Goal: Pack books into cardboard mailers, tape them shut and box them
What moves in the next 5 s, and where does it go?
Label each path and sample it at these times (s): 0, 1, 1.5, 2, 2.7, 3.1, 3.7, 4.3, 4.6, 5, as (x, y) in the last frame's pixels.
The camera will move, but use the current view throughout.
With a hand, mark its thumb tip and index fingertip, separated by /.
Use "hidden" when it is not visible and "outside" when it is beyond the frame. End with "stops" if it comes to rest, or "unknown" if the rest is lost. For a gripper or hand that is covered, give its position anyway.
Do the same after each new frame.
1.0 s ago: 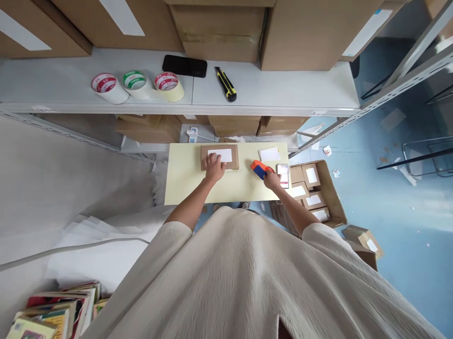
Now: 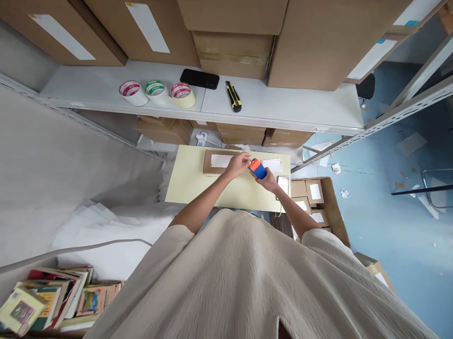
orange and blue tape dispenser: (258, 169) (250, 174) (250, 185) (246, 188) (241, 191) (239, 191) (240, 189) (240, 190) (241, 190) (244, 183)
left hand: (249, 163)/(251, 157) (240, 164)/(240, 157) (249, 174)/(248, 163) (247, 169)/(250, 155) (240, 167)/(242, 164) unknown
right hand: (256, 179)/(261, 174) (249, 183)/(255, 179) (243, 190)/(252, 193) unknown

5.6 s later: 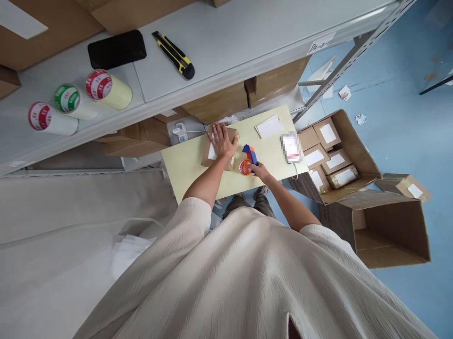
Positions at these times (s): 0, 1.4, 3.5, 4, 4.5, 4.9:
orange and blue tape dispenser: (248, 159) (250, 169) hidden (251, 164) (247, 163) (250, 175)
left hand: (238, 146)/(231, 130) (237, 152)/(230, 132) (241, 132)/(227, 118) (233, 158)/(230, 139) (235, 152)/(229, 136) (238, 141)/(226, 127)

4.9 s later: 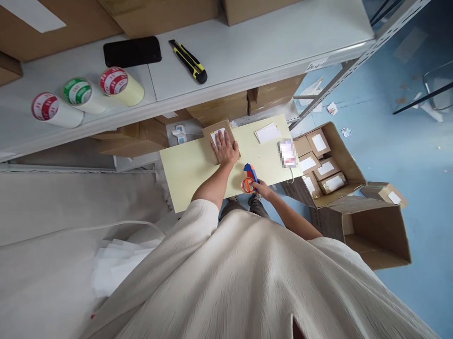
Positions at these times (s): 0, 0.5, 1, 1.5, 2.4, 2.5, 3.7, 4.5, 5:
small brown cardboard mailer: (221, 141) (222, 141) (222, 142) (222, 142) (217, 161) (217, 161) (215, 160) (219, 162) (223, 157)
orange and blue tape dispenser: (249, 177) (250, 178) (247, 177) (246, 170) (257, 157) (256, 144) (260, 46) stops
left hand: (238, 144)/(227, 131) (239, 159)/(239, 141) (239, 157)/(239, 139) (238, 157)/(239, 140) (224, 158)/(214, 148) (221, 159)/(214, 149) (203, 169)/(195, 160) (202, 162)/(192, 152) (200, 162)/(198, 160)
right hand: (247, 183)/(251, 182) (248, 183)/(252, 182) (248, 183)/(250, 180) (248, 176)/(250, 172) (258, 154)/(265, 158) (262, 144)/(268, 148) (261, 88)/(252, 75) (223, 157)/(227, 153) (227, 152)/(235, 151)

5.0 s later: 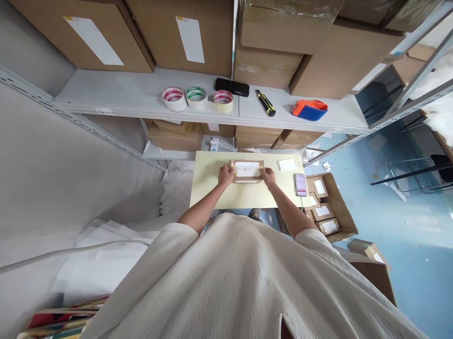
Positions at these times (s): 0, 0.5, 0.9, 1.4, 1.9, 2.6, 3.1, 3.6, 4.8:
left hand: (232, 167)/(229, 166) (241, 165)/(234, 154) (238, 166)/(232, 156) (239, 167)/(235, 154) (264, 166)/(265, 156) (281, 176)/(281, 172) (283, 177)/(283, 171) (283, 173)/(282, 166) (274, 172)/(273, 167)
right hand: (259, 166)/(261, 168) (250, 166)/(264, 160) (252, 167)/(261, 163) (265, 166)/(270, 165) (282, 174)/(285, 172) (294, 168)/(294, 166) (293, 167)/(292, 166) (294, 165)/(293, 167) (280, 166)/(283, 165)

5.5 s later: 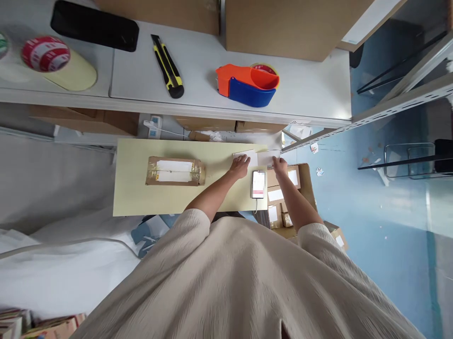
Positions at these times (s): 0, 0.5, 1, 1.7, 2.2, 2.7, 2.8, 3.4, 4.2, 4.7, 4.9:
white adhesive label: (268, 158) (266, 160) (264, 160) (195, 170) (135, 176) (101, 187) (94, 182) (96, 186) (96, 176) (123, 167) (148, 164)
left hand: (247, 170)/(251, 160) (249, 168)/(253, 154) (259, 162)/(258, 158) (193, 168)/(193, 174) (132, 183)/(139, 185) (88, 195)/(90, 197) (79, 195)/(82, 199) (90, 191)/(80, 190) (67, 191)/(62, 193) unknown
right hand: (273, 156)/(273, 160) (275, 157)/(274, 160) (269, 159)/(268, 160) (191, 176)/(196, 171) (122, 193)/(136, 185) (95, 183)/(115, 183) (98, 178)/(118, 179) (88, 185)/(104, 184) (84, 176)/(104, 174) (130, 174)/(144, 170) (152, 173)/(163, 169)

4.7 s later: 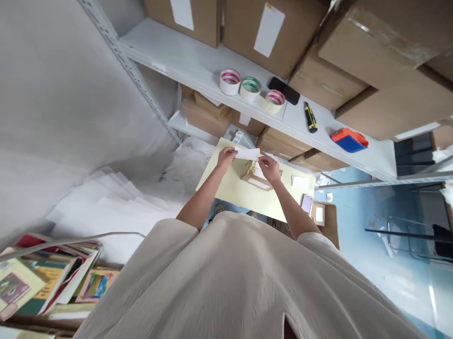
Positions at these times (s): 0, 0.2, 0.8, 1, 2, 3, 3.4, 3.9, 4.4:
small brown cardboard mailer: (260, 175) (260, 175) (260, 175) (260, 175) (264, 174) (330, 202) (357, 242) (324, 248) (306, 241)
white adhesive label: (248, 153) (259, 157) (265, 172) (264, 171) (265, 171) (331, 200) (359, 239) (325, 241) hidden
right hand: (258, 159)/(258, 160) (269, 163)/(269, 164) (274, 179)/(270, 176) (272, 180)/(268, 177) (274, 181)/(278, 177) (338, 219)/(343, 213) (362, 257)/(360, 252) (332, 254)/(337, 252) (312, 240)/(312, 236)

